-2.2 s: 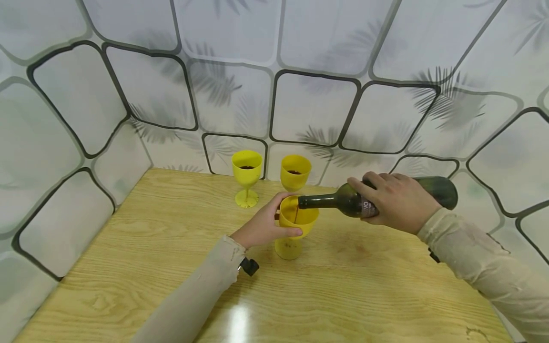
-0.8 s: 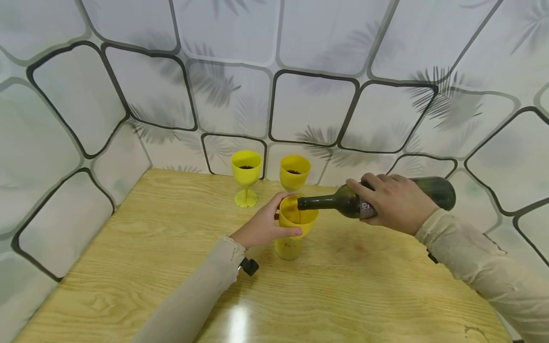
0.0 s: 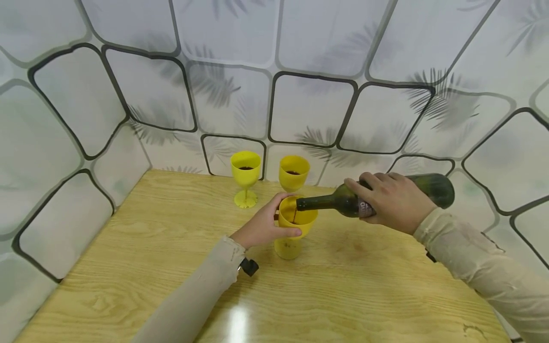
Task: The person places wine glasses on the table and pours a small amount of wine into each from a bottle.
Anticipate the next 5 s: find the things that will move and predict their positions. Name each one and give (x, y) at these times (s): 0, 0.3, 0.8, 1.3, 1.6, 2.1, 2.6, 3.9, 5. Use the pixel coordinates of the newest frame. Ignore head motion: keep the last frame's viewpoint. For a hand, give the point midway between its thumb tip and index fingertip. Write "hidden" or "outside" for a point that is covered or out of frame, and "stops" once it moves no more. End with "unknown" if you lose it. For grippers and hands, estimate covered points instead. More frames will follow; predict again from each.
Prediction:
dark green wine bottle: (380, 196) (380, 195) (381, 195) (380, 196) (380, 196) (379, 195) (377, 193) (377, 187) (378, 184)
right hand: (352, 202) (352, 202) (352, 202) (352, 203) (351, 202) (351, 202) (350, 201) (351, 192) (350, 190)

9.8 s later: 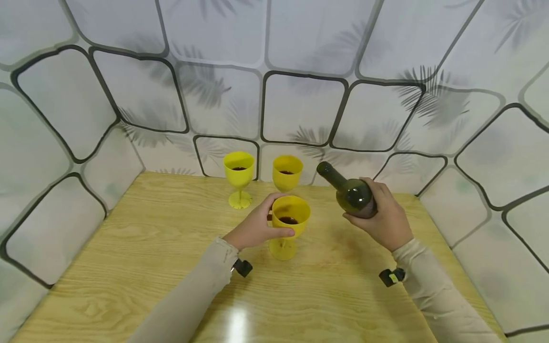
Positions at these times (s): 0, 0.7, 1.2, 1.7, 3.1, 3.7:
dark green wine bottle: (356, 197) (375, 207) (390, 210) (404, 210) (410, 209) (411, 206)
yellow plastic wine glass: (288, 224) (289, 224) (289, 223) (289, 223) (319, 202) (337, 186)
left hand: (293, 212) (292, 211) (293, 212) (292, 211) (320, 191) (337, 177)
right hand: (351, 198) (368, 202) (385, 202) (402, 201) (409, 205) (408, 204)

